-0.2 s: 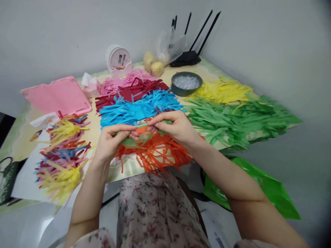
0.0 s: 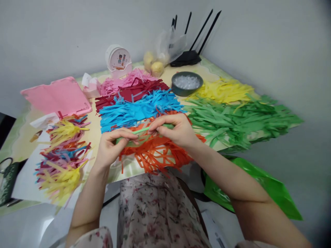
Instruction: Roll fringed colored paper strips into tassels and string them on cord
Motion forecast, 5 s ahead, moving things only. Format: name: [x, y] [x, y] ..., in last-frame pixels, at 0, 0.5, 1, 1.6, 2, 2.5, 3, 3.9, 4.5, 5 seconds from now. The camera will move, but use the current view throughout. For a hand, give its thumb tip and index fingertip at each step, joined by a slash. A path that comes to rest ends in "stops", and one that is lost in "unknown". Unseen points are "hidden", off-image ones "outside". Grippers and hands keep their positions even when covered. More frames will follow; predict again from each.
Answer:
green fringed paper tassel: [142, 131] [136, 129] [133, 129] [132, 114] [128, 123] [133, 126] [126, 128] [131, 131] [130, 129] [125, 134]
small clear plastic cap: hidden hidden hidden hidden hidden [149, 96] [132, 117] [134, 119] [134, 119] [131, 123]
left hand: [130, 137]/[137, 140] [133, 134]/[137, 134] [128, 128]/[132, 127] [116, 111]/[117, 111] [115, 112]/[114, 113] [128, 115]/[126, 116] [130, 119]/[131, 120] [135, 121]/[132, 123] [134, 120]/[129, 118] [133, 123]/[133, 124]
right hand: [155, 128]/[149, 133] [149, 139]/[139, 135] [133, 136]/[130, 135] [146, 94]/[144, 95] [173, 77]/[174, 74] [150, 96]/[149, 94] [132, 119]/[133, 117] [131, 120]/[134, 120] [131, 119]/[133, 118] [131, 117]/[143, 123]

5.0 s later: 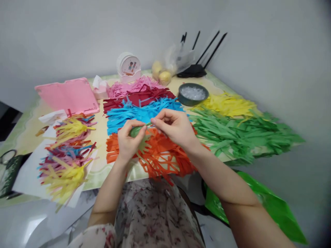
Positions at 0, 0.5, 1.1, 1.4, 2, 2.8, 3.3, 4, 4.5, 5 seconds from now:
green fringed paper tassel: [139, 134] [34, 127] hidden hidden hidden hidden hidden [69, 136] stops
green fringed paper tassel: hidden hidden hidden hidden [269, 124] [271, 117] [249, 92] [180, 110] [153, 125] [151, 125]
left hand: [148, 125]/[148, 126] [38, 119]/[35, 121] unknown
right hand: [151, 119]/[159, 126] [151, 135]/[149, 132] [289, 128]/[283, 134] [287, 142]/[280, 140] [275, 130]/[271, 132] [253, 123]/[253, 113] [267, 109]/[264, 109] [220, 118]/[223, 98] [171, 120]/[162, 120] [177, 125]/[162, 124]

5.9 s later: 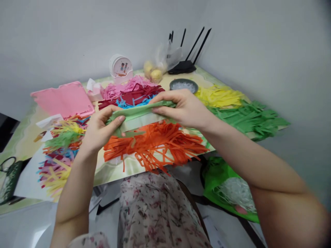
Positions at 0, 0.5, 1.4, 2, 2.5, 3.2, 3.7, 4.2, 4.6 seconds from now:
green fringed paper tassel: [137, 116] [140, 118] [143, 121] [143, 124] [142, 123] [141, 126] [139, 125] [133, 111] [124, 122]
left hand: [126, 119]/[124, 117] [124, 125]/[128, 126] [128, 123]/[128, 122] [134, 126]/[130, 127] [133, 126]/[135, 125] [137, 131]/[139, 131] [133, 125]/[138, 123] [129, 108]/[130, 109] [111, 107]/[113, 113]
right hand: [151, 112]/[148, 113] [159, 114]/[153, 122] [157, 117]/[155, 118] [153, 121]/[152, 122] [149, 121]/[148, 121] [152, 134]/[143, 134] [139, 131]/[138, 129] [136, 109]/[133, 109] [174, 86]/[176, 84]

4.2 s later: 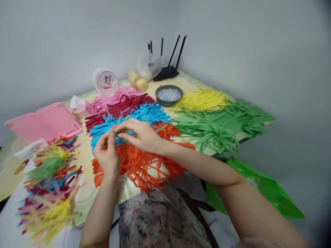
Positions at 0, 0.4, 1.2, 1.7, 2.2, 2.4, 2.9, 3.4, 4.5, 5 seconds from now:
green fringed paper tassel: [116, 135] [110, 145] [116, 147] [113, 153] [121, 154] [121, 154] [122, 154] [121, 157] hidden [37, 231]
left hand: [111, 132]/[113, 132] [93, 133]/[97, 138] [118, 136]/[118, 137] [119, 139]/[121, 140] [121, 138]/[122, 138] stops
right hand: [118, 132]/[115, 132] [160, 95]/[162, 93] [119, 138]/[120, 136] [116, 137]/[121, 136] [119, 135]/[122, 136] [119, 135]/[121, 136] [121, 135]/[123, 136] [119, 139]/[123, 136] [111, 202]/[108, 190] [193, 174]/[192, 168]

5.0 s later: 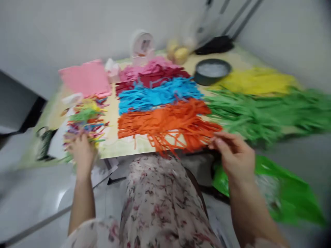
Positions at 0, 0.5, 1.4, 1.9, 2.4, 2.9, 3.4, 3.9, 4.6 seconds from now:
white cord: hidden [271, 176] hidden [194, 84] [180, 155] [175, 143] [165, 104] [161, 103] [164, 107]
pile of green fringed paper sheets: [264, 114] [264, 114] [264, 114] [264, 114] [264, 114] [264, 114] [264, 114] [264, 114] [264, 102]
left hand: [92, 142]/[89, 137] [221, 161]/[228, 162] unknown
right hand: [213, 137]/[214, 133] [282, 167]/[287, 168] unknown

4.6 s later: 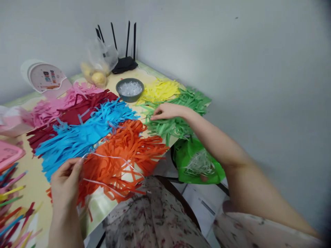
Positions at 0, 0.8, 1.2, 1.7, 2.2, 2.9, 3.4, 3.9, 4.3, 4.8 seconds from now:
white cord: [106, 156] [103, 158] [108, 154] [108, 153] [109, 157] [101, 165] [89, 167] [91, 170] [86, 174] [94, 183]
pile of green fringed paper sheets: [176, 117] [164, 123] [175, 115] [176, 118] [174, 123] stops
left hand: [83, 159]/[82, 162] [87, 161]/[89, 163] [90, 159]/[91, 160] [91, 160]/[91, 162] [92, 163]/[95, 163] [93, 168]/[100, 167] [89, 173]/[91, 174] [93, 178]/[93, 182] [82, 181]/[89, 180] [84, 189]/[91, 182]
right hand: [151, 117]/[154, 118] [133, 114]/[134, 114] [156, 113]/[154, 112] [156, 106]/[152, 102] [148, 110]/[152, 107] [94, 168]/[89, 153] [87, 166]/[95, 164] [88, 165]/[92, 168] [79, 179]/[94, 171] [91, 186]/[97, 183]

